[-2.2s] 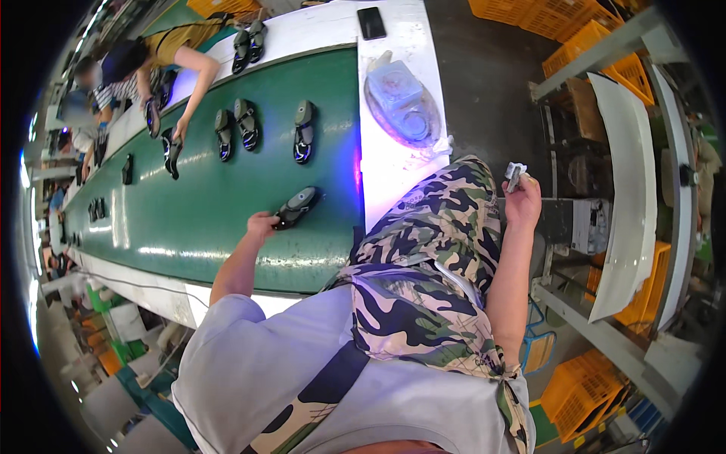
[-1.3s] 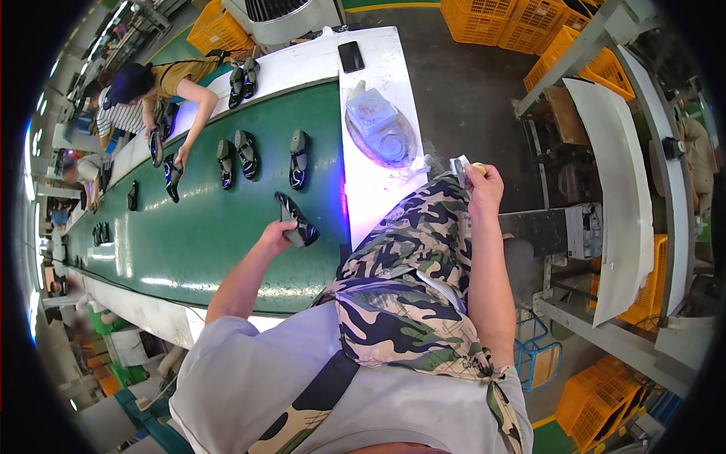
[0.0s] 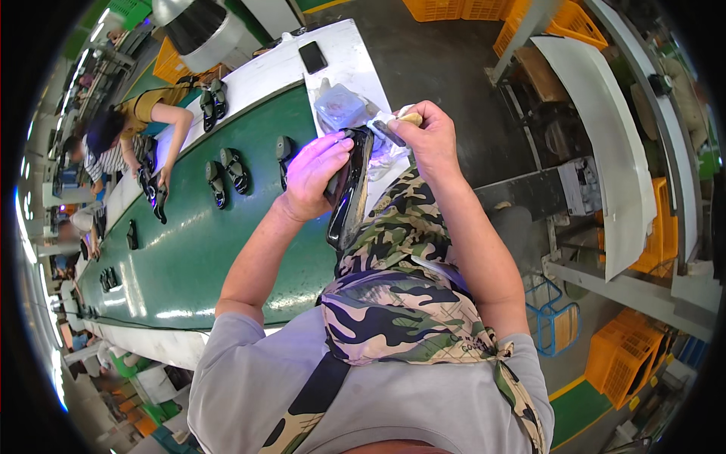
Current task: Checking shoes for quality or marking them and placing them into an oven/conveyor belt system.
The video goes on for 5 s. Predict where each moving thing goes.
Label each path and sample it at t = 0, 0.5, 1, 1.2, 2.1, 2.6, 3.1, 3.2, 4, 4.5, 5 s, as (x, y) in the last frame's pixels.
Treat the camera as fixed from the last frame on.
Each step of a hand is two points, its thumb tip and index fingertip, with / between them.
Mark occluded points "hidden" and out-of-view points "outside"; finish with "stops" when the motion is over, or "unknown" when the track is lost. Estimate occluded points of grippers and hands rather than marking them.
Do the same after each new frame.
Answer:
wooden-handled applicator with white cloth tip: (395, 126) (344, 129) (355, 110) (355, 114) (368, 134) (363, 116) (349, 132) (348, 138) (354, 159) (364, 157) (418, 140)
glossy black shoe: (349, 187) (315, 186) (321, 178) (325, 180) (335, 159) (336, 175) (325, 178) (322, 174) (320, 169) (325, 172) (340, 151)
left hand: (349, 169)/(344, 152) (311, 172)/(302, 153) (317, 167)/(311, 146) (322, 169)/(317, 148) (328, 162)/(329, 131) (330, 206)/(330, 177) (323, 194)/(336, 175) (320, 186)/(334, 172) (313, 154)/(330, 155) (311, 155)/(338, 158) (322, 140)/(359, 136)
right hand: (391, 123)/(401, 121) (345, 127)/(356, 121) (353, 111)/(365, 106) (355, 113)/(365, 109) (368, 134)/(378, 126) (363, 116)/(373, 112) (350, 131)/(358, 127) (348, 138)/(356, 133) (356, 161)/(367, 153) (372, 164)/(384, 157) (416, 145)/(429, 142)

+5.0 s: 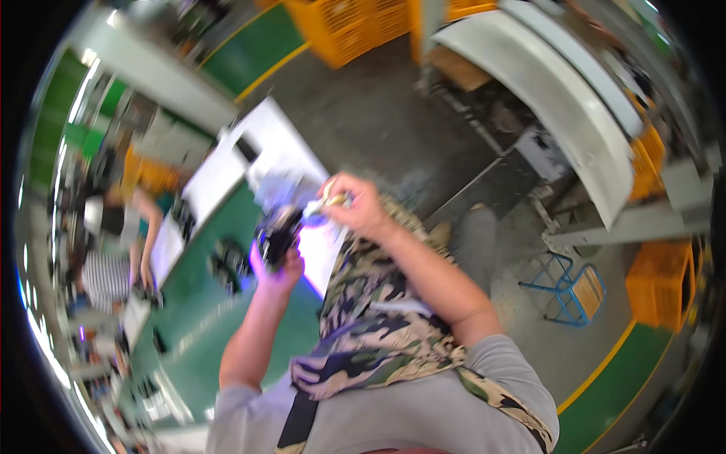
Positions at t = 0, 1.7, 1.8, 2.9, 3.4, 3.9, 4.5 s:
wooden-handled applicator with white cloth tip: (324, 204) (456, 197) (457, 197) (361, 184) (320, 191) (266, 209) (276, 231)
glossy black shoe: (241, 242) (241, 242) (241, 242) (259, 311) (184, 308) (134, 338) (143, 331)
left hand: (260, 232)/(289, 217) (273, 237)/(257, 237) (276, 234)/(260, 236) (300, 303)/(286, 305) (271, 272)/(256, 260) (261, 272)/(248, 255) (262, 265)/(252, 249)
right hand: (325, 209)/(334, 201) (462, 191)/(465, 189) (464, 192)/(467, 190) (358, 179)/(366, 177) (317, 191)/(323, 185) (266, 211)/(272, 204) (275, 230)/(280, 222)

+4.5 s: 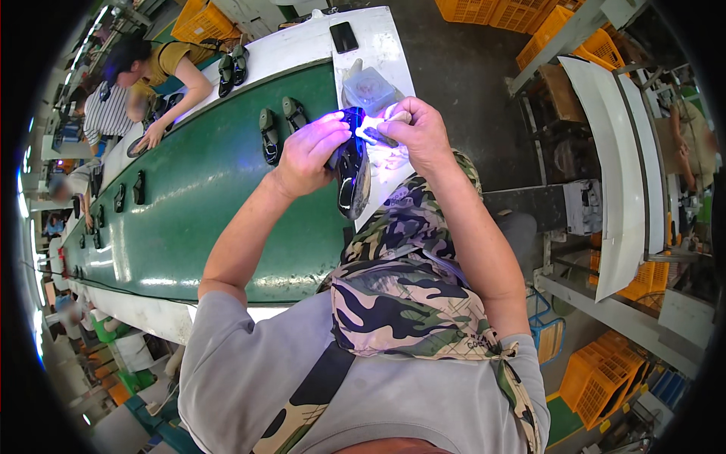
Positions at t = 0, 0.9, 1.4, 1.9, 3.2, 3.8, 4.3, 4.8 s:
wooden-handled applicator with white cloth tip: (381, 128) (399, 122) (407, 115) (394, 126) (395, 159) (416, 146) (496, 165) (504, 176)
glossy black shoe: (353, 163) (358, 156) (360, 169) (355, 171) (351, 168) (355, 159) (476, 117) (712, 179)
left hand: (337, 154)/(348, 131) (349, 183)/(355, 149) (345, 200)/(356, 172) (354, 182)/(367, 168) (340, 145)/(357, 146) (347, 148)/(374, 150) (465, 89)/(483, 91) unknown
right hand: (380, 127)/(391, 121) (396, 123)/(407, 118) (404, 114)/(413, 110) (396, 127)/(407, 124) (398, 164)/(410, 159) (417, 154)/(429, 151) (497, 165)/(501, 167) (506, 173)/(508, 178)

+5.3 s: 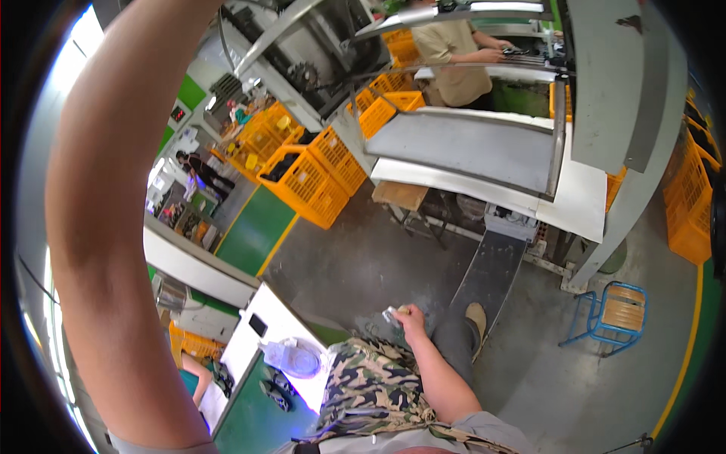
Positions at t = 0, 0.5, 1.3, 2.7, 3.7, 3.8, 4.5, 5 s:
wooden-handled applicator with white cloth tip: (395, 314) (412, 312) (415, 309) (315, 357) (298, 352) (292, 354) (266, 369) (267, 373)
glossy black shoe: (282, 384) (282, 384) (291, 378) (282, 436) (269, 402) (269, 403) (266, 401) (270, 391)
glossy black shoe: (275, 395) (275, 395) (279, 390) (271, 447) stops
left hand: outside (346, 252)/(338, 225) (290, 371)/(279, 375) (289, 435)/(283, 443) (280, 402)/(267, 394) (277, 401)/(262, 392) (268, 398)/(253, 386) (273, 391)/(257, 380)
right hand: (392, 313)/(400, 311) (414, 308)/(419, 306) (415, 301)/(419, 299) (317, 356)/(315, 354) (297, 350)/(300, 346) (290, 353)/(294, 349) (265, 368)/(267, 363) (266, 371)/(267, 364)

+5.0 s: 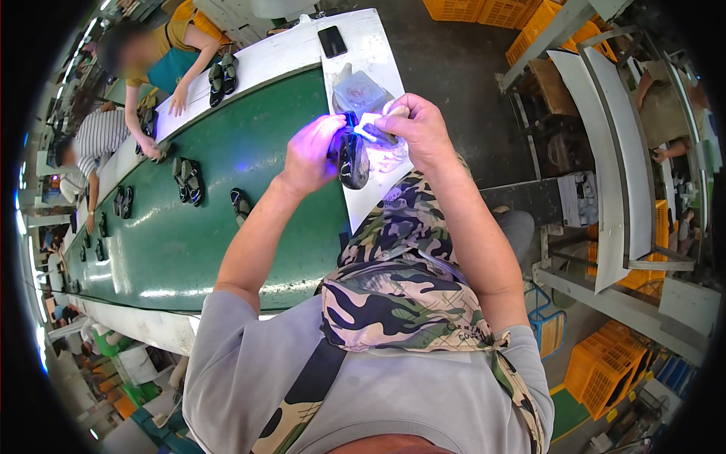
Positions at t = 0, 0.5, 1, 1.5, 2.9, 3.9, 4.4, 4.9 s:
wooden-handled applicator with white cloth tip: (378, 126) (393, 122) (389, 115) (379, 132) (385, 145) (494, 159) (501, 165) (504, 166)
glossy black shoe: (351, 152) (357, 154) (352, 169) (349, 162) (344, 163) (478, 119) (650, 113) (650, 142)
left hand: (341, 149)/(345, 122) (346, 171)/(354, 140) (347, 194)/(354, 165) (349, 166)/(359, 157) (326, 147)/(351, 149) (466, 97)/(474, 98) (648, 121)/(645, 92) (635, 142)/(639, 123)
right hand: (378, 123)/(389, 115) (389, 121)/(399, 114) (388, 116)/(398, 112) (377, 133)/(388, 129) (386, 150)/(400, 145) (491, 158)/(496, 162) (502, 164)/(504, 169) (504, 166)/(506, 169)

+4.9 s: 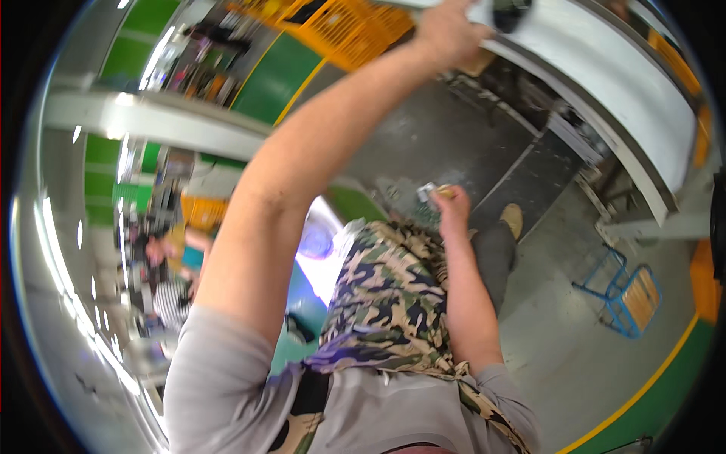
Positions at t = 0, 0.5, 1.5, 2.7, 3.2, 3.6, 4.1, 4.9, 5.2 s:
wooden-handled applicator with white cloth tip: (434, 192) (453, 197) (373, 200) (256, 253) (260, 268) (263, 268) (261, 261) (273, 268) (278, 276)
glossy black shoe: (298, 329) (303, 318) (325, 322) (271, 302) (277, 293) (284, 280) (298, 278) (289, 288) (285, 286)
left hand: (493, 39)/(478, 14) (307, 313)/(292, 311) (317, 330)/(314, 318) (265, 294)/(241, 290) (269, 287)/(250, 280) (281, 283)/(261, 269) (296, 303)/(288, 281) (276, 299)/(289, 284) (272, 291)/(285, 279)
right hand: (433, 192)/(441, 192) (456, 192)/(458, 190) (374, 193)/(378, 190) (255, 252)/(257, 247) (258, 264)/(261, 259) (261, 268)/(264, 260) (259, 259)/(264, 252) (272, 269)/(275, 263) (277, 276)/(281, 269)

